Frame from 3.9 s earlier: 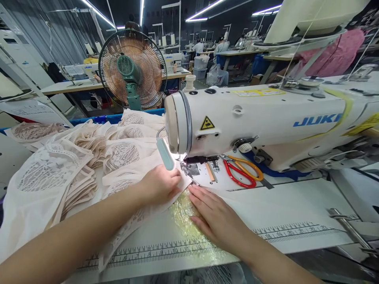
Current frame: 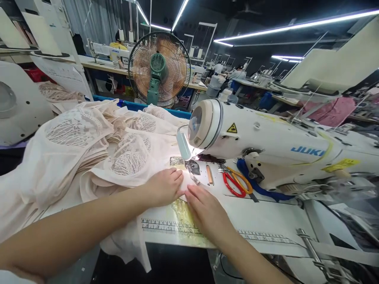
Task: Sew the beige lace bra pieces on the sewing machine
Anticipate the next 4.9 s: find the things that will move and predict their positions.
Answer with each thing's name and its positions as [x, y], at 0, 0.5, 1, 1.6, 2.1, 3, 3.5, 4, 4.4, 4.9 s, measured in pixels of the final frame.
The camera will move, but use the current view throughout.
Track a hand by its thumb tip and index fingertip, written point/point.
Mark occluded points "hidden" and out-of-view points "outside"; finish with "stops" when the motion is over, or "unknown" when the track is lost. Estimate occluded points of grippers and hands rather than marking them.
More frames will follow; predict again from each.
beige lace bra piece: [135, 167] [139, 162] [137, 160] [142, 158] [143, 156] [141, 159] [156, 169] [150, 170] [149, 165] [148, 164]
left hand: [184, 192]/[184, 178] [189, 183]/[184, 173] [184, 178]/[182, 170] [179, 185]/[186, 185] [181, 177]/[185, 179] [180, 166]/[180, 165] unknown
right hand: [192, 201]/[183, 193] [197, 210]/[189, 199] [191, 203]/[185, 192] [190, 202]/[184, 190] [193, 202]/[186, 194] [164, 221]/[161, 211] [177, 237]/[173, 232] [196, 190]/[190, 189] [184, 196]/[179, 190] [171, 201]/[167, 184]

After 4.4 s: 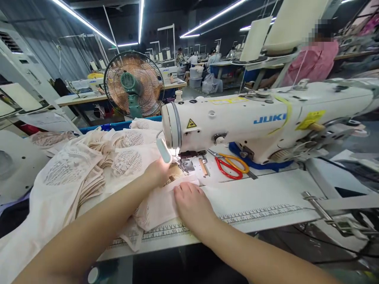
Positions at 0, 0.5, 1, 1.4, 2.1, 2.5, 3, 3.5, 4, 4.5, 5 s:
beige lace bra piece: [142, 180] [141, 179] [138, 176] [138, 175] [137, 172] [138, 169] [138, 167] [139, 165] [137, 164] [133, 162] [136, 157]
left hand: [168, 168]/[168, 164] [173, 170]/[172, 172] [178, 186]/[179, 175] [178, 185]/[178, 174] [177, 184]/[177, 175] [173, 180]/[175, 173] [177, 190]/[184, 187] [176, 187]/[184, 184] [172, 176]/[179, 176] [170, 169]/[173, 170] [152, 177]/[148, 167]
right hand: [182, 198]/[177, 194] [171, 207]/[164, 191] [187, 206]/[180, 191] [187, 205]/[180, 189] [187, 205]/[181, 190] [189, 198]/[182, 185] [189, 200]/[180, 189] [188, 199]/[180, 189] [189, 199]/[181, 190] [189, 200]/[182, 191] [189, 203]/[182, 194]

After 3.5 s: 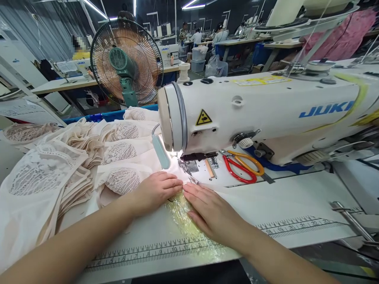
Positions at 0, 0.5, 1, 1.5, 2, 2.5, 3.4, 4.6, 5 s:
beige lace bra piece: [130, 168] [128, 166] [124, 163] [128, 155] [131, 147] stops
beige lace bra piece: [33, 183] [33, 183] [33, 183] [33, 183] [33, 183] [68, 202] [177, 259] [125, 202] [122, 201]
left hand: [176, 194]/[185, 190] [170, 179]/[179, 179] [168, 171]/[172, 171] [147, 180]/[142, 167] [146, 167]/[144, 159] unknown
right hand: [191, 210]/[181, 195] [191, 210]/[182, 197] [191, 210]/[182, 197] [191, 213]/[182, 201] [191, 214]/[183, 202] [192, 216]/[185, 203] outside/[215, 260] [196, 222]/[187, 207] [197, 232]/[187, 214]

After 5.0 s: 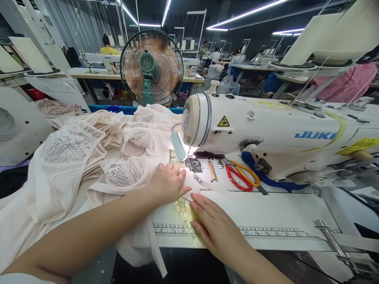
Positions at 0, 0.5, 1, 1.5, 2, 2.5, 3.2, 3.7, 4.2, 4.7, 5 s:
beige lace bra piece: [130, 183] [131, 179] [127, 178] [127, 176] [127, 176] [129, 173] [132, 180] [134, 193] [139, 187] [135, 183] [136, 182]
left hand: [190, 187]/[182, 173] [187, 177]/[181, 170] [178, 188]/[183, 182] [178, 180]/[181, 178] [176, 177]/[179, 174] [175, 168]/[175, 166] [112, 179]/[125, 170] [118, 162]/[121, 162] [182, 155]/[177, 157] [181, 187]/[185, 177] [181, 183]/[183, 171]
right hand: [195, 219]/[189, 204] [192, 213]/[186, 197] [185, 207]/[182, 188] [190, 206]/[185, 192] [190, 207]/[185, 194] [190, 205]/[185, 193] [168, 233]/[160, 241] [205, 193]/[205, 200] [171, 203]/[171, 187] [174, 201]/[171, 184] [189, 207]/[185, 190]

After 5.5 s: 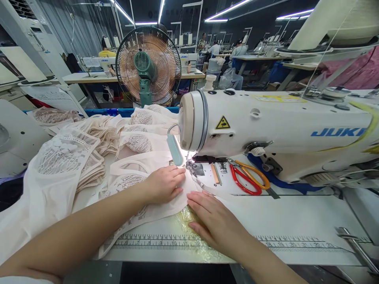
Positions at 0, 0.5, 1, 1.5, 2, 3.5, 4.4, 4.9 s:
beige lace bra piece: [136, 187] [136, 185] [136, 183] [135, 183] [136, 177] [130, 161] [142, 167] [142, 167]
beige lace bra piece: [54, 166] [54, 166] [54, 166] [54, 166] [54, 166] [54, 166] [54, 166] [62, 171]
left hand: [181, 190]/[185, 178] [184, 185]/[186, 174] [184, 185]/[184, 176] [183, 186]/[183, 176] [180, 175]/[183, 168] [171, 168]/[172, 171] [101, 191]/[108, 179] [43, 178]/[34, 176]
right hand: [192, 220]/[186, 205] [191, 217]/[186, 199] [192, 215]/[187, 200] [192, 215]/[187, 200] [191, 211]/[187, 191] [190, 211]/[186, 192] [189, 216]/[186, 199] [189, 216]/[186, 200]

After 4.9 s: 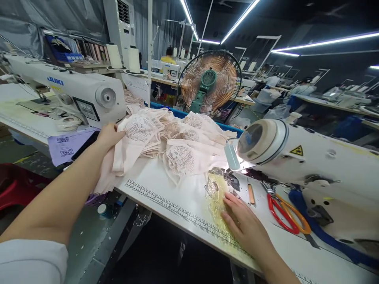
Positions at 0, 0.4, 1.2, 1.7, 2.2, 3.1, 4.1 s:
beige lace bra piece: [133, 136] [135, 135] [233, 250] [184, 173] [185, 172] [180, 169] [182, 165]

